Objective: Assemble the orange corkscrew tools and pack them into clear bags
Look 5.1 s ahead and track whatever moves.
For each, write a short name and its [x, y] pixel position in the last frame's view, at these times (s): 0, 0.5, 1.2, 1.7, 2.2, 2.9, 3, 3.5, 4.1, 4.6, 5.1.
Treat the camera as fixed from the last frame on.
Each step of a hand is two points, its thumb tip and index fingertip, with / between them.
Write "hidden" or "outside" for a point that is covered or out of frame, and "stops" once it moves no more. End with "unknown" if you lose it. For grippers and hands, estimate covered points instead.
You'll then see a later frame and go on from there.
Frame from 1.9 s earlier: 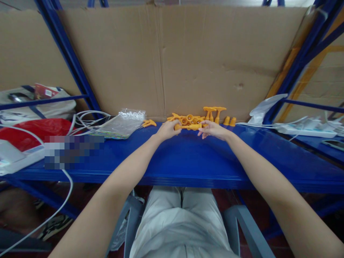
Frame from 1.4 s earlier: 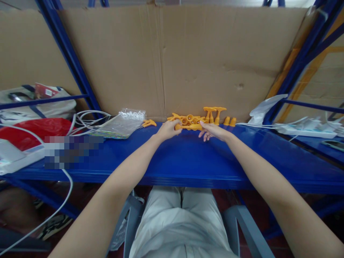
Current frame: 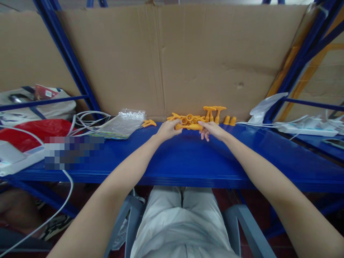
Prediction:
orange T-handle corkscrew: [150, 123] [150, 123] [150, 123] [150, 123] [150, 123] [152, 123] [151, 122] [151, 122] [159, 124] [165, 126] [163, 129]
left hand: [180, 129]/[181, 125] [180, 129]/[180, 126] [181, 129]/[181, 126] [181, 130]/[182, 126] [180, 129]/[180, 126] [155, 127]/[151, 122] [152, 128]/[146, 124] [150, 128]/[145, 126] [156, 129]/[156, 130] [163, 136]/[162, 137] [162, 129]/[163, 129]
right hand: [196, 120]/[200, 132] [194, 128]/[199, 124] [196, 120]/[200, 130] [198, 120]/[199, 131] [195, 125]/[197, 129] stops

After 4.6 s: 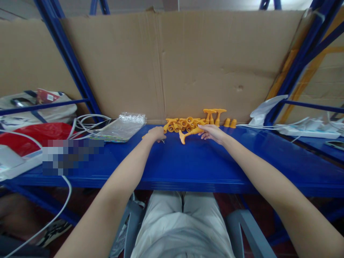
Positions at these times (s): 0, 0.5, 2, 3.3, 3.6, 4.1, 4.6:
orange corkscrew with sleeve: [191, 133] [191, 133] [185, 113] hidden hidden hidden hidden
orange T-handle corkscrew: [165, 129] [163, 132] hidden [164, 136] stops
orange T-handle corkscrew: hidden hidden [145, 140] [153, 150] stops
left hand: [163, 138]/[163, 140] [163, 131]/[164, 132] [163, 136]/[162, 135] [165, 137]/[164, 132] [164, 136]/[164, 132] [165, 134]/[166, 133] [159, 142]/[165, 138]
right hand: [197, 126]/[197, 130] [197, 126]/[198, 130] [187, 115]/[189, 112] [197, 112]/[195, 108] [228, 115]/[227, 112] [227, 128]/[228, 118] [229, 122]/[230, 119]

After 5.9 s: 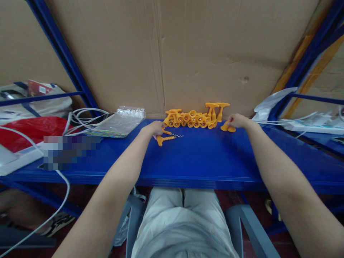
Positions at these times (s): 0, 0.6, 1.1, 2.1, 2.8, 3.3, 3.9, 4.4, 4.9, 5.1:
orange T-handle corkscrew: [168, 133] [176, 131] [178, 130] stops
orange corkscrew sleeve: [225, 126] [222, 126] [221, 126] hidden [211, 128] [208, 128] [204, 130] [202, 129] [199, 128] [198, 128]
left hand: [158, 136]/[165, 128] [171, 133]/[172, 130] [174, 132]/[174, 133] stops
right hand: [228, 124]/[227, 125] [224, 123]/[223, 124] [221, 124]/[221, 123] unknown

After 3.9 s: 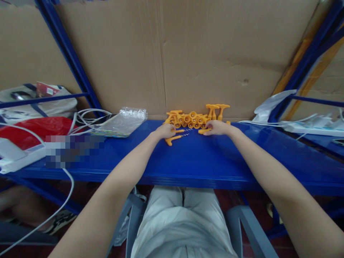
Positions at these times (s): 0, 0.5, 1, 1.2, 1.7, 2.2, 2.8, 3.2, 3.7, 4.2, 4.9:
orange corkscrew sleeve: [204, 131] [202, 130] [199, 129] [199, 129] [201, 128] [196, 128] stops
left hand: [175, 132]/[175, 133] [176, 132]/[175, 133] [176, 132]/[175, 133] [176, 132]/[176, 133] [176, 132]/[176, 132] [180, 131]/[181, 129] [180, 131]/[182, 129] [180, 131]/[181, 129] [179, 130]/[181, 128] stops
right hand: [203, 134]/[205, 130] [204, 133]/[205, 129] [202, 132]/[201, 128] [202, 132]/[201, 128] [204, 131]/[203, 127] [200, 132]/[199, 126] [199, 131]/[199, 124] [197, 127]/[200, 131] [198, 119]/[200, 133] [197, 127]/[198, 127] [197, 127]/[199, 127]

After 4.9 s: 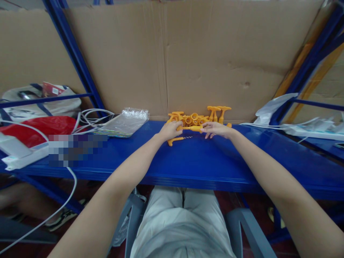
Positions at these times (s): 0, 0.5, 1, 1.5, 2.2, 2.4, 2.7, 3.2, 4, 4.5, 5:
orange T-handle corkscrew: [184, 128] [184, 128] [185, 128] [185, 128] [185, 128] [185, 128] [186, 124] [178, 109] hidden hidden hidden
orange corkscrew sleeve: [196, 128] [196, 129] [197, 128] [196, 128] [196, 128] [196, 128] [198, 125] [189, 110] hidden hidden hidden
left hand: [180, 130]/[182, 127] [181, 130]/[182, 127] [181, 130]/[182, 126] [181, 129]/[182, 126] [180, 130]/[182, 127] [181, 130]/[182, 126] [181, 127]/[180, 120] [177, 136]/[170, 138] [176, 137]/[170, 141] [177, 137]/[172, 139] [176, 134]/[171, 137]
right hand: [198, 128]/[200, 129] [198, 125]/[203, 132] [199, 132]/[199, 126] [198, 131]/[199, 129] [197, 127]/[200, 133] [197, 127]/[200, 133] [200, 124]/[201, 129] [188, 113]/[190, 108] [178, 119]/[175, 119] [201, 116]/[199, 108] unknown

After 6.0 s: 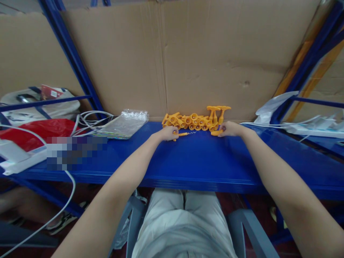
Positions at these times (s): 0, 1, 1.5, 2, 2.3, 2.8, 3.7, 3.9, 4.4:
orange T-handle corkscrew: [182, 135] [182, 134] [184, 131] [184, 130] [184, 128] [184, 127] [184, 128] [183, 127] [182, 125]
orange corkscrew sleeve: [217, 133] [199, 131] [197, 130] [197, 129] [197, 128] [197, 127] [197, 128] [197, 127] [195, 125]
left hand: [177, 137]/[177, 136] [179, 136]/[179, 135] [180, 135]/[181, 130] [180, 133]/[181, 127] [180, 131]/[181, 126] [180, 131]/[181, 125] [180, 131]/[181, 126] [182, 130]/[181, 124] [183, 128]/[179, 124]
right hand: [219, 135]/[219, 132] [200, 134]/[198, 129] [197, 132]/[197, 127] [199, 133]/[199, 126] [198, 126]/[202, 131] [199, 123]/[201, 130] [197, 125]/[202, 133] [196, 124]/[201, 131] [195, 129]/[196, 122]

